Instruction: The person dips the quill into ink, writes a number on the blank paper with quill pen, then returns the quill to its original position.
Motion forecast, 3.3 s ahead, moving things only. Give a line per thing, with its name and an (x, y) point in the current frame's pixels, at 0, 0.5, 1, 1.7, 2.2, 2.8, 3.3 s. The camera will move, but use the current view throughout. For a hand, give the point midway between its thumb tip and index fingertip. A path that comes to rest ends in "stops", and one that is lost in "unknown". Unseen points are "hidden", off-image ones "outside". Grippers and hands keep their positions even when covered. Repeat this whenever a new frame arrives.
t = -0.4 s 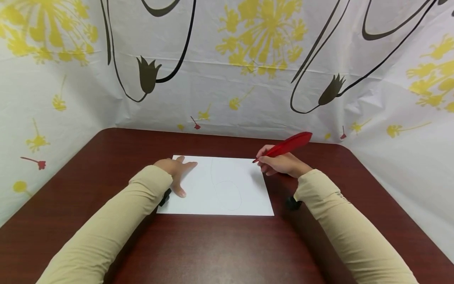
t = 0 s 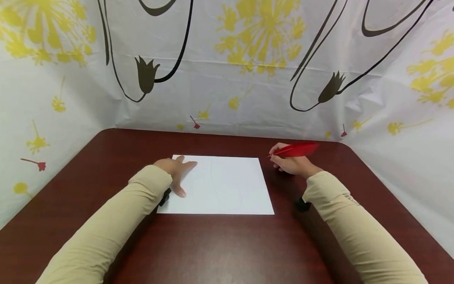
red feather quill pen: (294, 151) (307, 155) (312, 166) (313, 184) stops
right hand: (275, 156) (292, 155) (307, 161) (310, 161) (306, 162) stops

